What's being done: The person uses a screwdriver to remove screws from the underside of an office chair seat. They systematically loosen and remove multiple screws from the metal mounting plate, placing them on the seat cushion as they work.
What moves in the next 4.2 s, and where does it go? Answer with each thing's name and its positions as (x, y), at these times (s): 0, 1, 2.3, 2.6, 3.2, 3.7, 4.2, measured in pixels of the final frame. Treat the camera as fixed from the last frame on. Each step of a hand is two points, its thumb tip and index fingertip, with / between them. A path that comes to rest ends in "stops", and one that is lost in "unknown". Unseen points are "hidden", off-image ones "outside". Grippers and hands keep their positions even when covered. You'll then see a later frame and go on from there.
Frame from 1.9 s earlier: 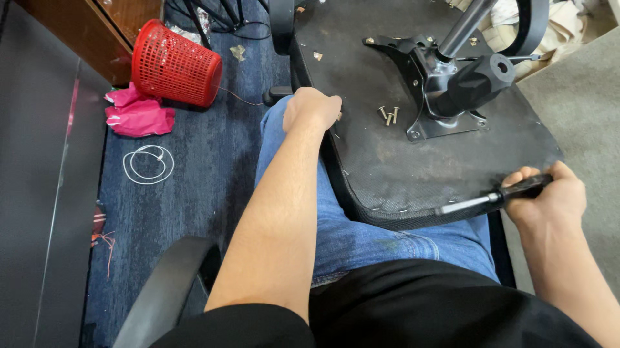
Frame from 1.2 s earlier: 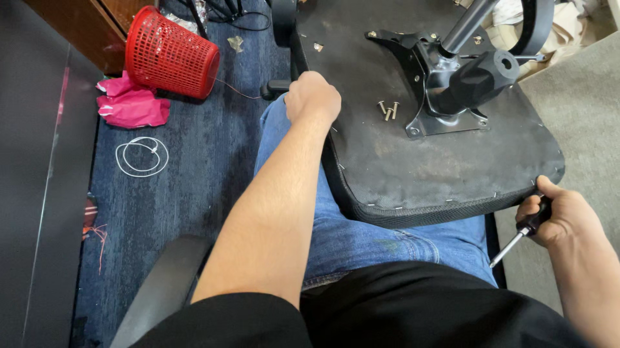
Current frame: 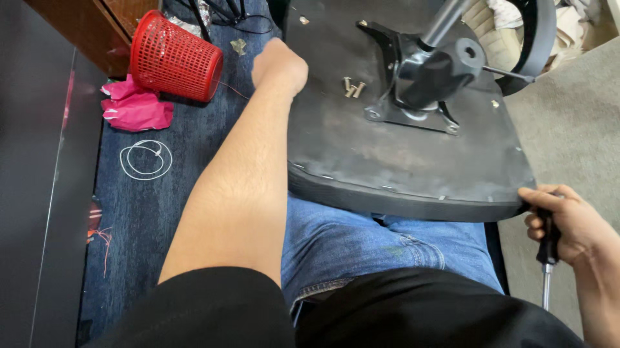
black-handled screwdriver: (548, 254) (513, 204) (558, 114) (558, 112) (559, 107) (553, 108) (549, 93)
black office chair: (407, 89) (379, 85) (370, 93) (363, 93) stops
left hand: (290, 62)/(282, 53) (284, 70)/(245, 74) (491, 141)/(500, 125) (479, 142)/(480, 136) (474, 139)/(482, 122) (471, 139)/(483, 117) (469, 141)/(480, 121)
right hand: (525, 190)/(529, 196) (477, 144)/(481, 162) outside (616, 83)/outside (611, 80)/outside (598, 83)/outside (591, 71)/(619, 51)

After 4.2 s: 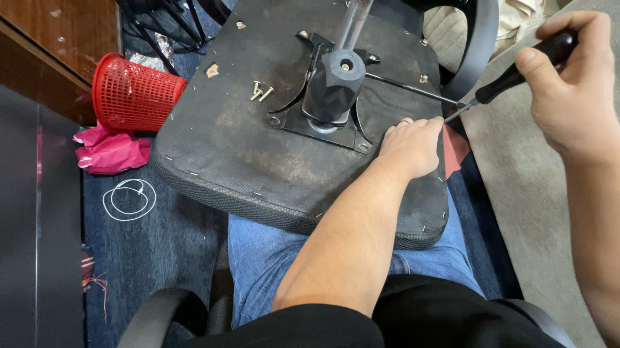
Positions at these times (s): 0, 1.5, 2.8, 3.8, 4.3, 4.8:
right hand: (526, 66)/(549, 43) (529, 58)/(542, 31) (550, 71)/(572, 59) (547, 47)/(549, 30) (548, 51)/(549, 30) (542, 48)/(547, 29)

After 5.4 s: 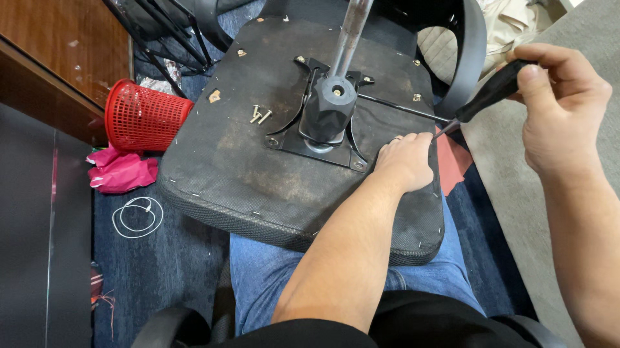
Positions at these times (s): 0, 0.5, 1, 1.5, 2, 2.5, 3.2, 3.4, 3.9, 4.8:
black-handled screwdriver: (471, 109) (469, 113) (468, 114) (480, 105) stops
left hand: (420, 165)/(426, 143) (421, 165)/(425, 145) (429, 152)/(437, 131) (480, 120)/(473, 96) (476, 119)/(479, 90) (472, 124)/(478, 97) (486, 118)/(475, 92) (483, 125)/(471, 96) (483, 130)/(475, 101) (478, 125)/(476, 96)
right hand: (526, 66)/(523, 53) (514, 70)/(517, 58) (510, 70)/(516, 61) (516, 72)/(522, 63) (522, 78)/(526, 63) (539, 76)/(540, 62) (510, 75)/(518, 55) (513, 76)/(515, 59) (512, 79)/(521, 67) (515, 83)/(524, 61)

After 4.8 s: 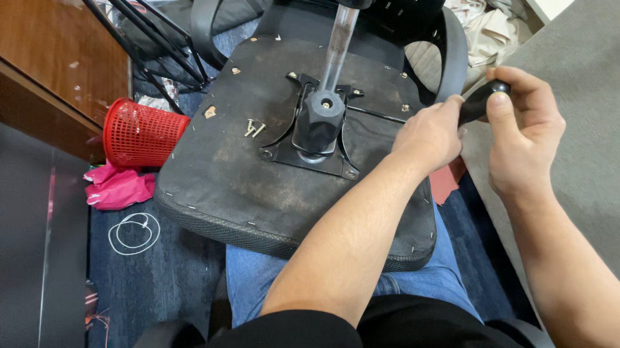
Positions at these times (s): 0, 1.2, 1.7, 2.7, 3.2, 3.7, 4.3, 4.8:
right hand: (493, 94)/(499, 73) (491, 97)/(501, 76) (494, 99)/(496, 79) (491, 100)/(494, 89) (489, 100)/(495, 92) (484, 102)/(494, 84) stops

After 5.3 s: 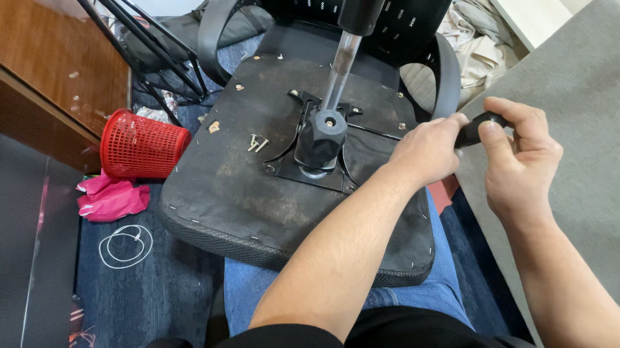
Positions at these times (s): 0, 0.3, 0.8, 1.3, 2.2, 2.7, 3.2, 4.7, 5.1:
left hand: (463, 153)/(463, 126) (457, 156)/(453, 132) (448, 153)/(449, 134) (458, 157)/(453, 133) (463, 156)/(457, 129) (464, 156)/(449, 134) (466, 157)/(450, 134) (457, 151)/(456, 134) (460, 152)/(460, 122)
right hand: (482, 120)/(488, 103) (480, 130)/(493, 105) (483, 122)/(490, 106) (486, 122)/(493, 101) (490, 121)/(491, 109) (492, 117)/(493, 106) (495, 119)/(494, 102) (500, 113)/(505, 94) (490, 115)/(491, 102)

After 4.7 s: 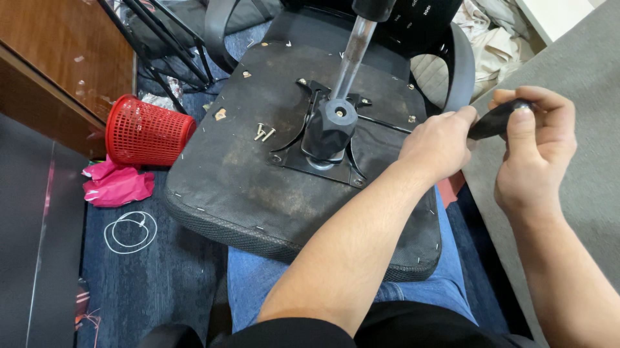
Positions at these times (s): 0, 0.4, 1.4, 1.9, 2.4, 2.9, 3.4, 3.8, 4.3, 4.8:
left hand: (468, 145)/(467, 128) (471, 146)/(472, 115) (476, 152)/(460, 124) (472, 151)/(461, 127) (472, 149)/(465, 130) (476, 150)/(463, 128) (476, 150)/(462, 125) (471, 146)/(466, 118) (473, 143)/(467, 120) (472, 147)/(471, 128)
right hand: (518, 107)/(524, 87) (507, 108)/(508, 94) (496, 113)/(501, 98) (499, 112)/(500, 98) (500, 111)/(501, 96) (499, 112)/(503, 96) (498, 116)/(504, 96) (500, 117)/(504, 98) (506, 115)/(508, 94) (516, 118)/(515, 102)

